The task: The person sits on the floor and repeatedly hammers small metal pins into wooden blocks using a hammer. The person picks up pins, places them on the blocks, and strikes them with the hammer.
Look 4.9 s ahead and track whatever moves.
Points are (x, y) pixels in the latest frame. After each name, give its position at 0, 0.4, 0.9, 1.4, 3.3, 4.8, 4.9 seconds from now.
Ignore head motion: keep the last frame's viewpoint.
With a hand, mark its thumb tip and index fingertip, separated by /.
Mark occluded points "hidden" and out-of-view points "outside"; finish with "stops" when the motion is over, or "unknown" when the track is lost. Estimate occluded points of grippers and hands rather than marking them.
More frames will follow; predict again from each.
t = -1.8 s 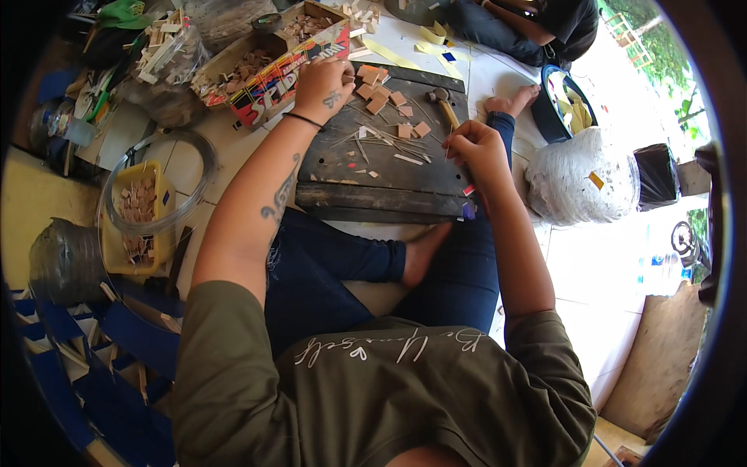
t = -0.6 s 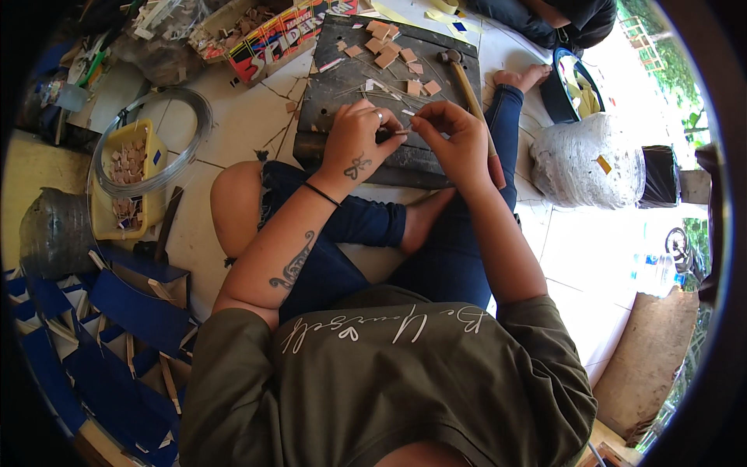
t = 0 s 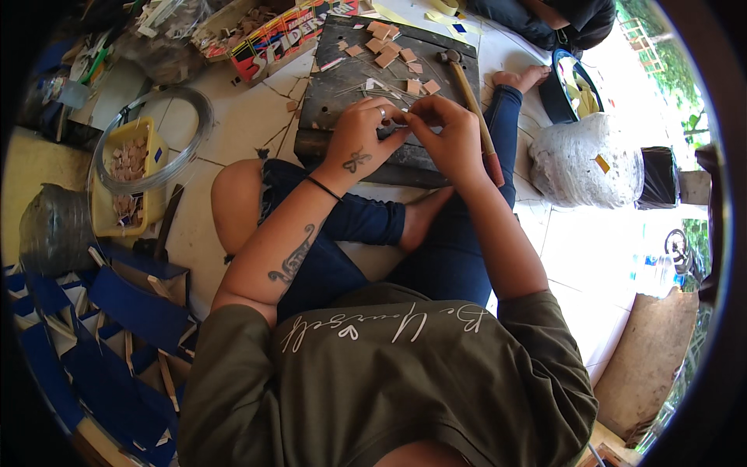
wooden-handled hammer: (473, 102) (472, 100) (472, 132) (481, 144) (448, 166) (475, 155) (477, 155)
small wooden block: (398, 127) (404, 123) hidden hidden (379, 140) hidden hidden
left hand: (407, 131)/(400, 126) (409, 127)/(402, 128) (410, 126)/(400, 125) (408, 127)/(397, 126) (382, 147)/(381, 136) (411, 131)/(404, 130) (412, 131)/(404, 131)
right hand: (406, 119)/(412, 111) (477, 136)/(490, 115) (493, 195)/(491, 161) (505, 213)/(504, 172) (470, 217)/(467, 180) (496, 222)/(496, 184) (499, 226)/(500, 186)

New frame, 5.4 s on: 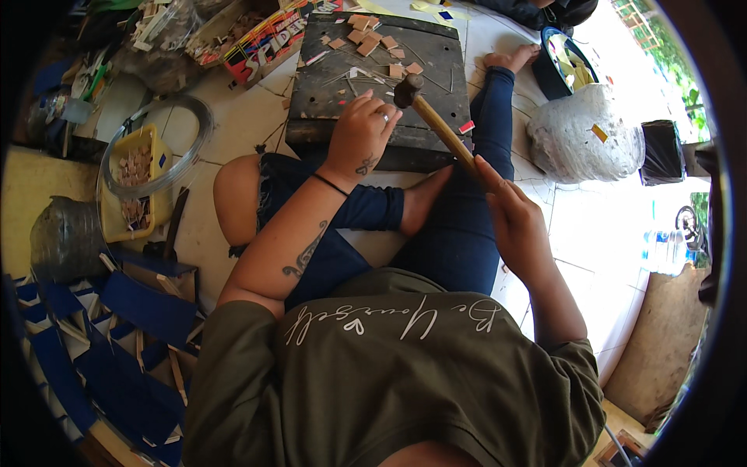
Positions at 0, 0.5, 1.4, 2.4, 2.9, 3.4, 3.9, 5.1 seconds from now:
wooden-handled hammer: (447, 135) (442, 135) (475, 93) (455, 75) stops
small wooden block: hidden hidden hidden hidden (358, 35) (382, 121) stops
thin metal pin: hidden hidden hidden hidden (398, 76) (419, 94) (393, 115) (389, 117)
left hand: (398, 113)/(391, 115) (398, 114)/(392, 116) (391, 112)/(386, 115) (221, 73)/(212, 58) (365, 40)/(357, 34) (385, 127)/(379, 120) stops
right hand: (496, 197)/(488, 152) (490, 197)/(483, 152) (496, 155)/(494, 116) (361, 86)/(355, 82) (403, 72)/(405, 73) (421, 93)/(419, 82) (399, 110)/(403, 100) (392, 112)/(394, 103)

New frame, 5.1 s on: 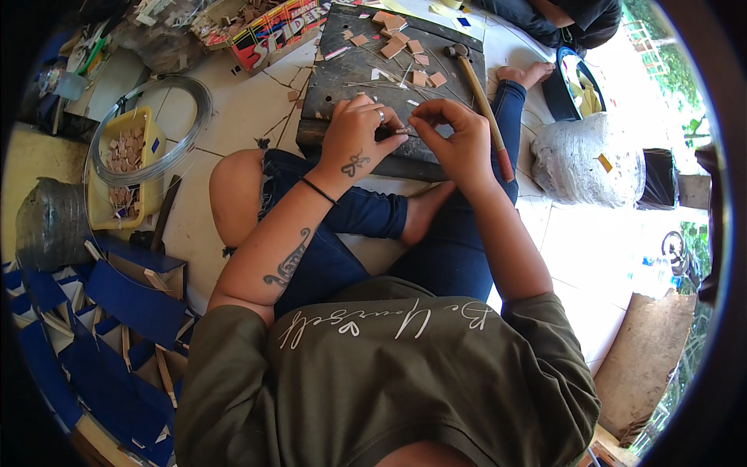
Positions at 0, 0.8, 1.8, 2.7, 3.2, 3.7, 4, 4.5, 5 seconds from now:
wooden-handled hammer: (481, 99) (481, 99) (475, 137) (480, 138) (475, 139) (493, 120) (484, 104) stops
left hand: (402, 139)/(396, 132) (406, 128)/(401, 123) (405, 122)/(398, 125) (405, 123)/(398, 127) (405, 126)/(398, 128) (406, 125)/(399, 127) (276, 89)/(275, 87) (153, 107)/(140, 100) (394, 56)/(385, 46)
right hand: (413, 122)/(416, 113) (409, 119)/(410, 108) (497, 215)/(496, 175) (499, 219)/(499, 175) (497, 219)/(496, 174) (506, 195)/(509, 153) (489, 148)/(495, 118) (426, 95)/(430, 88) (430, 97)/(433, 94)

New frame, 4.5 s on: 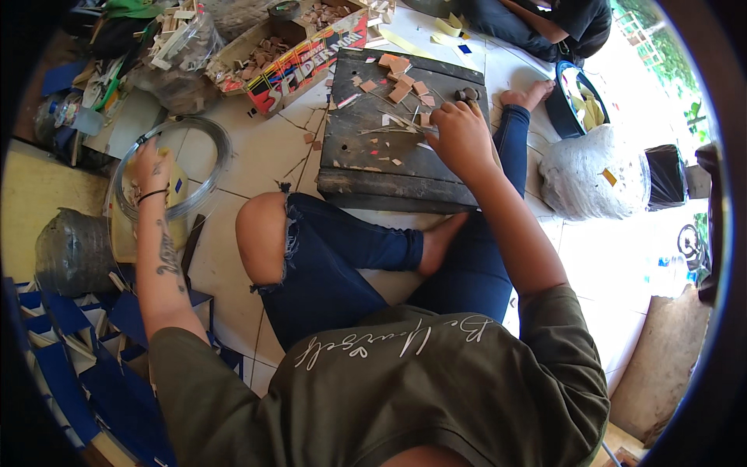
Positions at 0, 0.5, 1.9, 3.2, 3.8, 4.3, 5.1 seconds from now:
small wooden block: hidden (398, 88) (413, 171) (413, 172) (414, 170) (414, 171) (417, 166)
left hand: (174, 148)/(161, 141) (401, 98)/(392, 88) (412, 178)/(408, 172) (412, 178)/(409, 173) (412, 177)/(407, 171) (412, 177)/(409, 172) (419, 169)/(414, 170)
right hand: (434, 133)/(437, 126) (438, 134)/(441, 131) (424, 162)/(427, 156) (425, 166)/(429, 161) (426, 165)/(428, 160) (426, 166)/(430, 162) (441, 164)/(451, 141)

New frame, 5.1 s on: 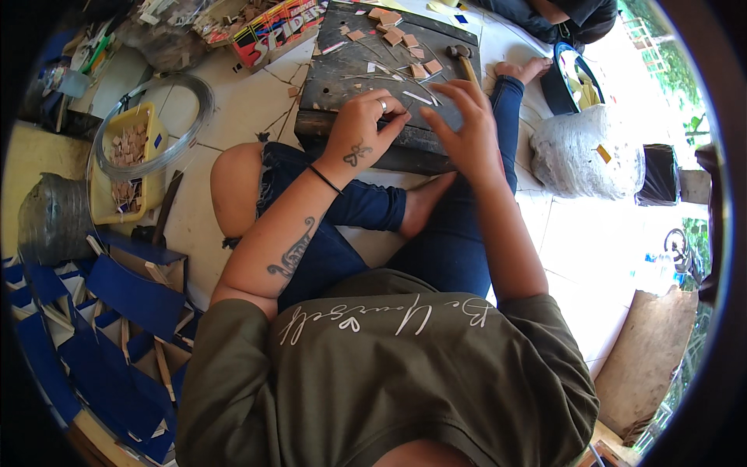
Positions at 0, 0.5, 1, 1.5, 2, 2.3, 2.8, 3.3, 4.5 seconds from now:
wooden-handled hammer: (474, 84) (484, 100) (463, 150) (473, 144) (471, 139) (471, 139) (463, 151) (480, 88) (472, 76)
left hand: (405, 118)/(400, 119) (404, 116)/(399, 118) (402, 116)/(397, 118) (402, 117)/(395, 119) (402, 116)/(394, 118) (403, 117)/(395, 119) (402, 115)/(393, 117) (291, 78)/(286, 78) (385, 33)/(381, 20)
right hand: (428, 114)/(440, 92) (492, 163)/(490, 138) (488, 213)/(485, 170) (495, 212)/(494, 170) (492, 211)/(490, 169) (490, 212)/(489, 168) (489, 211)/(487, 168) (479, 130)/(486, 105) (443, 85)/(438, 82)

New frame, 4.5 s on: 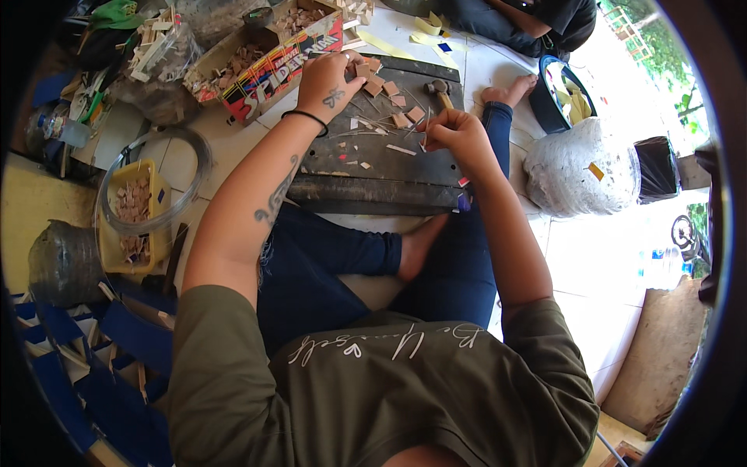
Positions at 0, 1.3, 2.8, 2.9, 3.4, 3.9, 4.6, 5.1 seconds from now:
wooden-handled hammer: (451, 112) (451, 112) (466, 139) (468, 148) (440, 189) (435, 196) (456, 179) (428, 200)
small wooden block: (355, 70) (379, 173) hidden hidden hidden hidden hidden (356, 184)
thin metal pin: (425, 137) (386, 171) hidden hidden (390, 152) (388, 153) (392, 148) (374, 175)
left hand: (366, 81)/(362, 67) (378, 180)/(377, 174) (383, 169)/(381, 170) (383, 168)/(380, 169) (381, 166)/(376, 170) (380, 167)/(378, 170) (381, 168)/(385, 163) (357, 187)/(358, 181)
right hand: (427, 131)/(423, 127) (389, 166)/(396, 161) (481, 178)/(483, 153) (484, 201)/(482, 174) (479, 257)/(475, 216) (480, 249)/(476, 210) (483, 246)/(481, 209) (458, 249)/(453, 216)

